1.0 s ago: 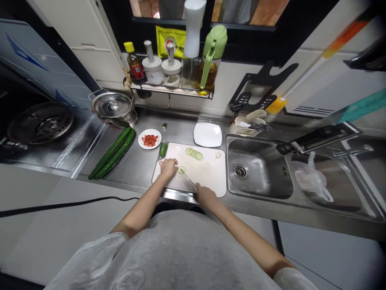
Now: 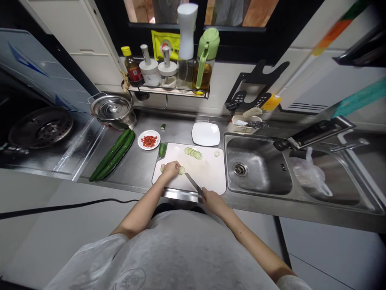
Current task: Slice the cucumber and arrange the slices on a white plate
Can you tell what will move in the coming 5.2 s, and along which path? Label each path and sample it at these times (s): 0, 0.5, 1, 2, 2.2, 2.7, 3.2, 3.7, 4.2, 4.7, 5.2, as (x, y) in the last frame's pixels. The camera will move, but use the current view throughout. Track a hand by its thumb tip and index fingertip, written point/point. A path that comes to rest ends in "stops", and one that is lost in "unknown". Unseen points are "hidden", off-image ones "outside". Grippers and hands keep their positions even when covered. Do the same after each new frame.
kitchen knife: (195, 184) (192, 181) (190, 181) (210, 179) (213, 182) (216, 182) (214, 181) (201, 178) (191, 177) stops
cucumber slice: (182, 170) (170, 169) (165, 168) stops
cucumber slice: hidden hidden hidden hidden hidden (200, 156) (194, 161) (183, 168) stops
left hand: (178, 168)/(179, 168) (168, 166)/(169, 165) (160, 166)/(162, 164) (191, 156)/(192, 153) (198, 157)/(199, 151) (200, 157)/(202, 155) (191, 160)/(192, 159) (181, 163)/(183, 162) stops
right hand: (204, 197)/(202, 194) (202, 193)/(200, 191) (200, 192)/(199, 191) (217, 192)/(215, 191) (220, 195)/(218, 193) (223, 195)/(221, 194) (221, 193)/(219, 192) (210, 190)/(209, 190) (198, 189)/(196, 187) stops

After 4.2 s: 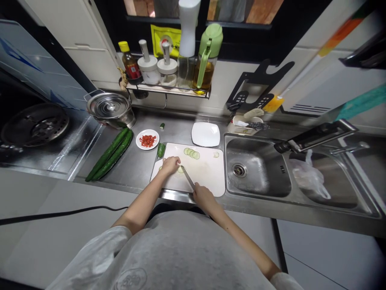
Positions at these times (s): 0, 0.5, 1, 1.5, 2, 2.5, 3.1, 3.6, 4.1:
kitchen knife: (189, 179) (188, 179) (188, 179) (190, 182) (194, 187) (200, 180) (199, 179) stops
cucumber slice: (180, 169) (180, 169) (180, 169) (180, 169) (183, 170) (182, 170) (167, 169) (163, 168) (162, 169)
left hand: (178, 165)/(180, 163) (179, 165)/(179, 163) (179, 166)/(179, 163) (177, 165)/(179, 163) (180, 167)/(179, 164) (180, 166)/(182, 166) (164, 168)/(166, 166) (160, 167)/(163, 165) (161, 165)/(161, 163)
right hand: (197, 191)/(195, 189) (195, 190)/(193, 189) (194, 190)/(192, 188) (197, 196)/(196, 193) (202, 201)/(200, 198) (207, 193)/(206, 192) (205, 190)/(204, 189) stops

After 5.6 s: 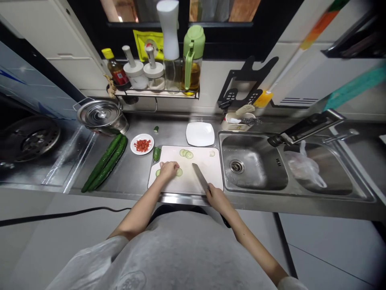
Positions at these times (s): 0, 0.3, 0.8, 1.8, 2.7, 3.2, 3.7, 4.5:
kitchen knife: (201, 179) (194, 180) (186, 180) (186, 181) (188, 183) (190, 185) (192, 187) (194, 187)
cucumber slice: (179, 172) (177, 172) (177, 172) (177, 172) (177, 172) (179, 172) (165, 175) hidden
left hand: (176, 167)/(179, 168) (173, 167)/(175, 166) (173, 170)/(175, 168) (173, 169)/(176, 168) (173, 170)/(176, 168) (175, 171)/(177, 169) (164, 173)/(164, 171) (164, 165)/(165, 163)
right hand: (208, 190)/(207, 189) (202, 192)/(201, 191) (197, 191)/(195, 189) (195, 190)/(193, 188) (197, 194)/(194, 191) (201, 199)/(198, 195) (204, 199)/(200, 195) (205, 199)/(201, 197)

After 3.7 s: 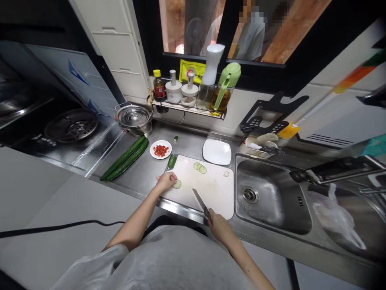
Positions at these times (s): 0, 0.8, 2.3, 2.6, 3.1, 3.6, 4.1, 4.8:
kitchen knife: (201, 203) (203, 204) (202, 195) (197, 194) (196, 195) stops
cucumber slice: (177, 184) hidden hidden (170, 179) stops
left hand: (176, 181)/(176, 180) (178, 174)/(178, 172) (187, 179)/(191, 178) stops
right hand: (212, 219)/(208, 214) (214, 220)/(209, 216) (210, 211)/(207, 209) (205, 209)/(203, 207) (202, 208)/(200, 205) (203, 208)/(200, 205) (201, 208)/(199, 204) (202, 212)/(200, 208)

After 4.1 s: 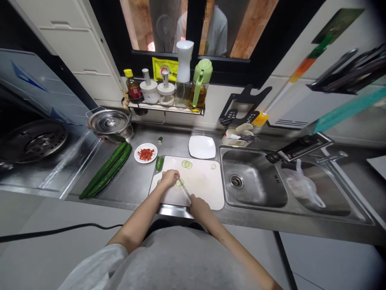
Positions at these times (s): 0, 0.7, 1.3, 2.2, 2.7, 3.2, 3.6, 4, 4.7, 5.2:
kitchen knife: (186, 193) (188, 194) (190, 198) (196, 199) (196, 200) (199, 196) (207, 196) (207, 195) (193, 193) (188, 191)
cucumber slice: (179, 182) (179, 182) (181, 182) (161, 181) stops
cucumber slice: hidden hidden hidden hidden hidden hidden (189, 165) (188, 166) (179, 181) (179, 181)
left hand: (176, 176)/(179, 177) (175, 176)/(179, 177) (178, 180)/(178, 178) (160, 180)/(159, 178) (160, 181)/(160, 179) (178, 169)/(178, 165) (189, 166)/(188, 160) (185, 165)/(188, 164) (175, 176)/(178, 176) (175, 177)/(177, 175)
right hand: (194, 204)/(192, 201) (196, 208)/(193, 204) (201, 214)/(197, 211) (204, 211)/(202, 210) (204, 210)/(202, 210) (207, 208)/(206, 207) (214, 209)/(212, 208) (214, 209)/(212, 208) (200, 205)/(199, 204) (196, 203)/(194, 200)

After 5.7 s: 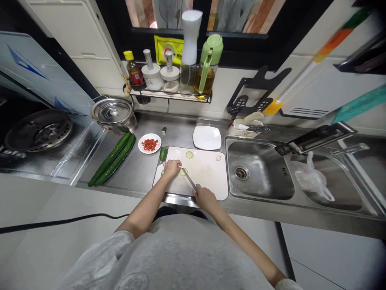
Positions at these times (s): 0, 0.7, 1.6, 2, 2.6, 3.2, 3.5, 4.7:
kitchen knife: (191, 181) (191, 182) (194, 187) (198, 190) (203, 186) (201, 185) (201, 185) (210, 185)
cucumber slice: (183, 172) (183, 172) (183, 172) (184, 172) (180, 174) (165, 172) stops
left hand: (179, 167)/(181, 166) (180, 167)/(181, 166) (179, 167)/(181, 166) (181, 170)/(181, 168) (177, 172)/(179, 170) (162, 171)/(162, 168) (163, 171)/(163, 169) (189, 157)/(189, 155)
right hand: (198, 192)/(197, 190) (198, 193)/(196, 190) (204, 202)/(201, 199) (207, 203)/(204, 201) (210, 199)/(209, 197) (209, 197)/(207, 196) (208, 197)/(207, 195) (216, 198)/(215, 196)

